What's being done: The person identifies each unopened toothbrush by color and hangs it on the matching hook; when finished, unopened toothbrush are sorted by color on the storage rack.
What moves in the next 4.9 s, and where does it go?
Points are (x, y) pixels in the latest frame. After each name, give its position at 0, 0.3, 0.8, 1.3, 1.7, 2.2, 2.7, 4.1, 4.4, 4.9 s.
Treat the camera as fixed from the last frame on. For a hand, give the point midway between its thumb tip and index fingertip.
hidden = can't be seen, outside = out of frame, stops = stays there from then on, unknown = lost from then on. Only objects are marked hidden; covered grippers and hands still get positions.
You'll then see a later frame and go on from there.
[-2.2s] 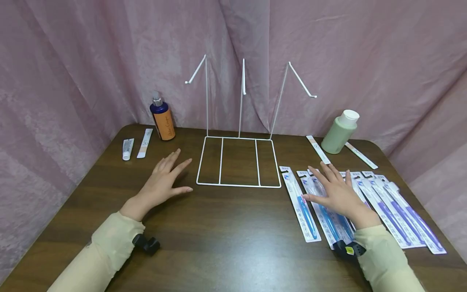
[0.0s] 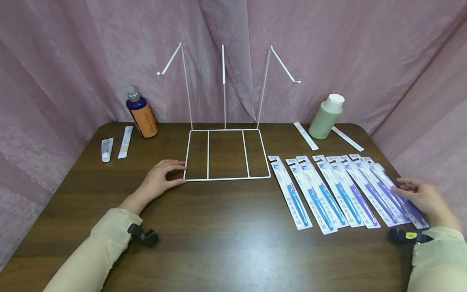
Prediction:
purple toothbrush in blister pack: (396, 192) (395, 192) (395, 193) (401, 185) (403, 164) (382, 135) (350, 118) (289, 116) (283, 107) (276, 95)
right hand: (390, 185) (391, 188) (392, 188) (401, 180) (401, 161) (383, 136) (351, 125) (291, 123) (285, 115) (277, 102)

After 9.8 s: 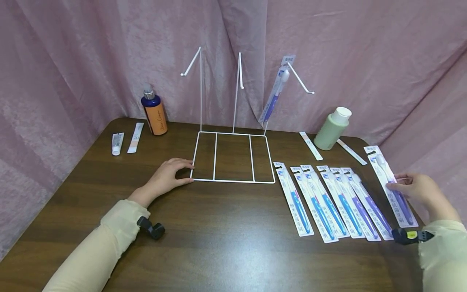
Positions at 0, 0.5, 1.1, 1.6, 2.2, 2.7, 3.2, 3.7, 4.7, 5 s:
purple toothbrush in blister pack: (391, 186) (382, 159) (357, 135) (335, 127) (321, 126) (308, 126) (299, 117) (291, 108) (282, 97) (282, 97)
right hand: (388, 182) (381, 158) (359, 138) (336, 132) (323, 131) (309, 130) (299, 121) (293, 113) (282, 104) (282, 104)

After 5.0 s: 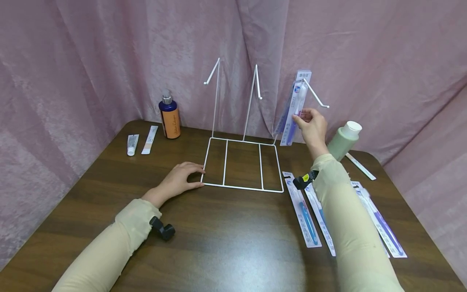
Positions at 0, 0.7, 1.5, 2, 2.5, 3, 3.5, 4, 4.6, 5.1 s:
right hand: (294, 115) (312, 111) (343, 130) (355, 157) (365, 178) (368, 196) (367, 207) (368, 208) (369, 208) (376, 206)

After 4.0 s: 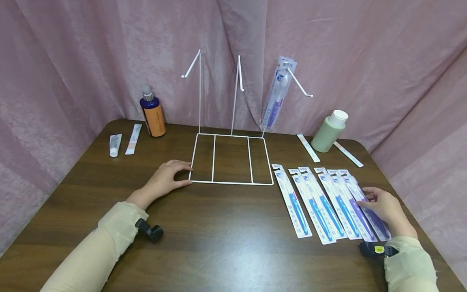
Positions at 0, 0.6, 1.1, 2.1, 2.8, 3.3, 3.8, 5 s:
purple toothbrush in blister pack: (366, 205) (365, 205) (369, 202) (363, 161) (342, 136) (326, 134) (312, 135) (293, 116)
right hand: (357, 196) (358, 196) (364, 194) (361, 155) (342, 133) (327, 131) (312, 133) (291, 117)

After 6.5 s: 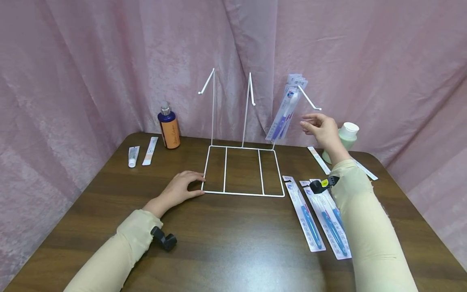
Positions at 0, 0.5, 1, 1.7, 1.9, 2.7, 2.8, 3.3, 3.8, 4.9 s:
purple toothbrush in blister pack: (367, 218) (367, 218) (367, 218) (367, 218) (367, 218) (367, 214) (367, 214) (366, 211) (367, 211) (374, 208)
right hand: (300, 120) (320, 128) (343, 145) (362, 180) (361, 189) (360, 206) (359, 207) (358, 208) (360, 207) (368, 198)

